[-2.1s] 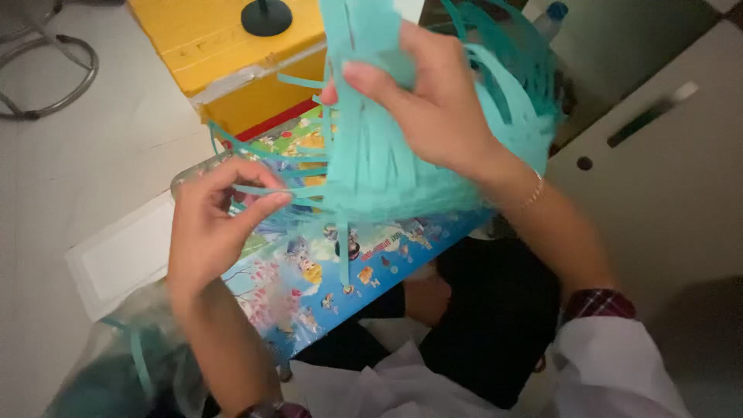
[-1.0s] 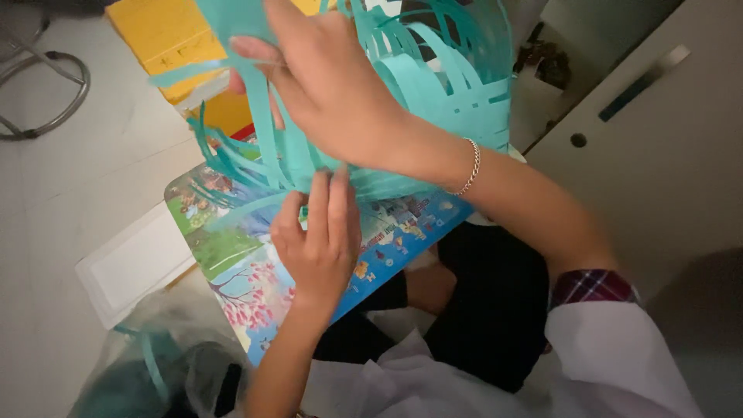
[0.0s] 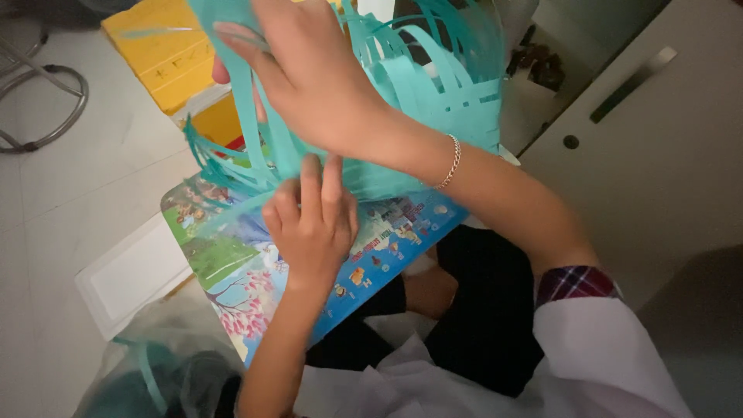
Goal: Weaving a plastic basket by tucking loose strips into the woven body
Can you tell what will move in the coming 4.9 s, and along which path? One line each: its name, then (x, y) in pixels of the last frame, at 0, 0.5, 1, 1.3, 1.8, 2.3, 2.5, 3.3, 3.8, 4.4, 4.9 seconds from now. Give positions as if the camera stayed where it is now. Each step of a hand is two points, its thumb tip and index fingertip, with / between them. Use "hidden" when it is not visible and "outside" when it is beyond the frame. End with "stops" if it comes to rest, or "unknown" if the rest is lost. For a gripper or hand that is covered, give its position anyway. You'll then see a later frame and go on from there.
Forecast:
teal woven plastic basket: (371, 116) (364, 146) (356, 178) (365, 174) (367, 174) (374, 172) (369, 166) (358, 162) (352, 163) (358, 161) (362, 159)
left hand: (324, 192)/(333, 155) (351, 249)/(348, 236) (380, 270)/(367, 253) (381, 268)/(361, 253) (372, 258)/(358, 245) (374, 263)/(364, 250) (361, 236)/(325, 241) (382, 197)/(386, 178) (377, 201)/(361, 198) (364, 185)/(349, 160) (369, 213)/(360, 189)
right hand: (226, 30)/outside (220, 148)/(226, 147) (238, 171)/(259, 183) (306, 218)/(252, 173) (469, 249)/(464, 234) (446, 217)/(445, 202) (425, 217)/(440, 193) (420, 191)/(430, 172) (411, 194)/(421, 174) (420, 192)/(432, 172) (427, 196)/(444, 184)

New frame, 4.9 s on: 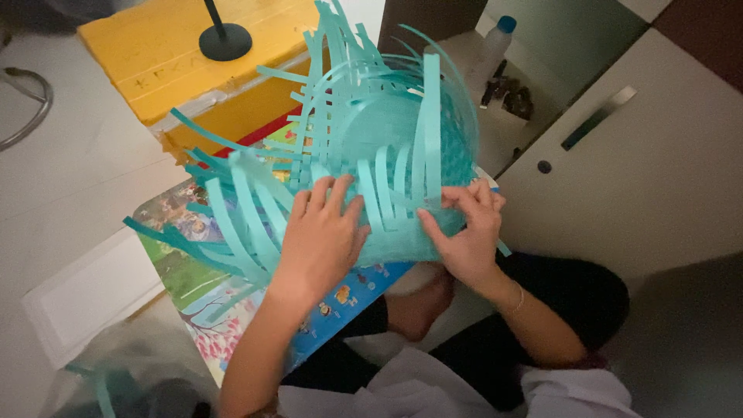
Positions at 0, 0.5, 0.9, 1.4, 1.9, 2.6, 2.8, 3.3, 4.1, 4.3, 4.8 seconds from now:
teal woven plastic basket: (360, 174) (356, 177) (350, 186) (334, 186) (335, 188) (338, 187) (336, 185) (339, 184) (346, 180) (343, 182) (349, 179)
left hand: (365, 227)/(357, 203) (357, 218)/(355, 185) (362, 245)/(346, 231) (328, 243)/(327, 242) (318, 254)/(312, 249) (304, 207)/(299, 191) (320, 196)/(325, 181) (307, 171)/(308, 131) (288, 252)/(299, 262) (312, 241)/(297, 268) (315, 216)/(323, 234)
right hand: (422, 211)/(439, 200) (412, 211)/(428, 189) (374, 263)/(363, 259) (359, 245)/(359, 247) (343, 253)/(358, 242) (383, 240)/(373, 222) (358, 244)/(347, 224) (351, 244)/(354, 225) (354, 212)/(359, 203) (354, 203)/(357, 203) (358, 204)/(370, 201)

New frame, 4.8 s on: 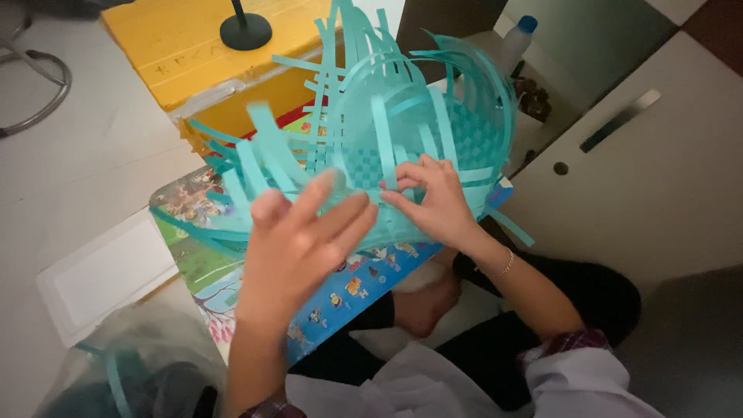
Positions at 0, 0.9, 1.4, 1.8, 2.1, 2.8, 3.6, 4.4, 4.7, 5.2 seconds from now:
teal woven plastic basket: (374, 168) (362, 169) (374, 166) (373, 162) (373, 163) (380, 165) (379, 166) (385, 161) (381, 161) (388, 158)
left hand: (348, 199)/(355, 218) (375, 204)/(393, 206) (324, 238)/(324, 208) (246, 239)/(234, 214) (240, 223)/(223, 186) (296, 251)/(241, 213) (274, 260)/(269, 262) (360, 223)/(288, 146) (363, 230)/(289, 155) (363, 215)/(285, 134)
right hand: (382, 194)/(394, 191) (372, 218)/(396, 211) (380, 221)/(404, 214) (385, 213)/(405, 207) (391, 211)/(410, 203) (389, 208)/(407, 199) (389, 204)/(387, 191) (383, 200)/(399, 204) (386, 201)/(409, 209) (391, 200)/(413, 209)

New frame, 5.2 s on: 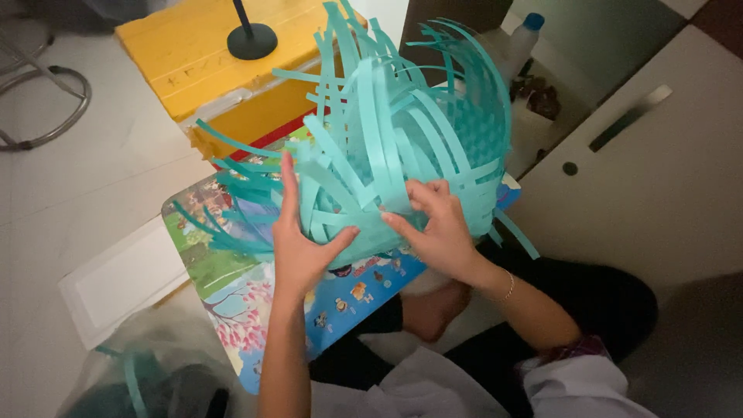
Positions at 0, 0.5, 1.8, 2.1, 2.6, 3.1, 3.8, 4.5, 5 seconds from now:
left hand: (357, 226)/(278, 149) (364, 224)/(280, 148) (366, 232)/(280, 152) (367, 256)/(277, 185) (377, 267)/(357, 223) (369, 226)/(290, 169) (355, 219)/(278, 162) (366, 226)/(295, 170) (288, 239)/(259, 187)
right hand: (386, 210)/(408, 218) (387, 220)/(382, 206) (387, 217)/(399, 150) (385, 204)/(402, 149) (402, 189)/(419, 144) (391, 233)/(392, 168) (432, 218)/(443, 183) (377, 241)/(372, 229) (379, 210)/(384, 208)

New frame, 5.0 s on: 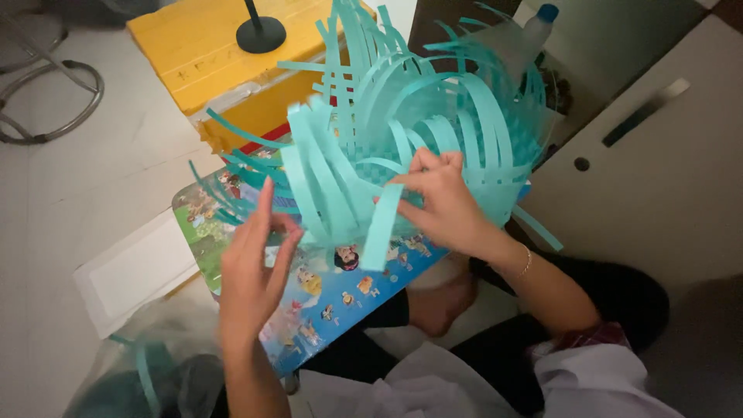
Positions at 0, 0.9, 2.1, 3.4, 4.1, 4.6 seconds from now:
left hand: (295, 232)/(267, 180) (356, 234)/(332, 203) (349, 227)/(324, 189) (347, 237)/(341, 221) (347, 243)/(339, 206) (352, 260)/(363, 237)
right hand: (387, 205)/(391, 202) (382, 200)/(402, 199) (379, 211)/(379, 164) (377, 220)/(365, 213) (384, 199)/(380, 193) (384, 197)/(384, 195)

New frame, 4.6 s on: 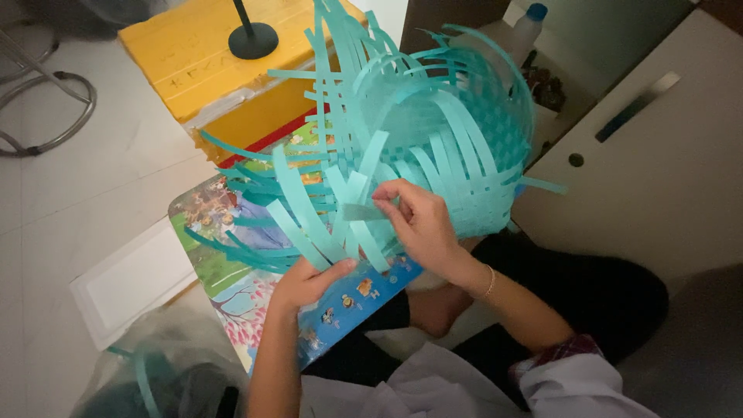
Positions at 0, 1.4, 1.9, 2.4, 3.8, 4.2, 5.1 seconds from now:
left hand: (347, 263)/(358, 240) (348, 248)/(342, 209) (339, 249)/(341, 222) (344, 246)/(346, 221) (339, 237)/(331, 235) (332, 239)/(325, 235) (349, 275)/(336, 268)
right hand: (377, 199)/(378, 196) (380, 221)/(383, 212) (388, 209)/(408, 225) (372, 227)/(373, 230) (342, 249)/(346, 242) (341, 256)/(340, 237) (351, 216)/(361, 209)

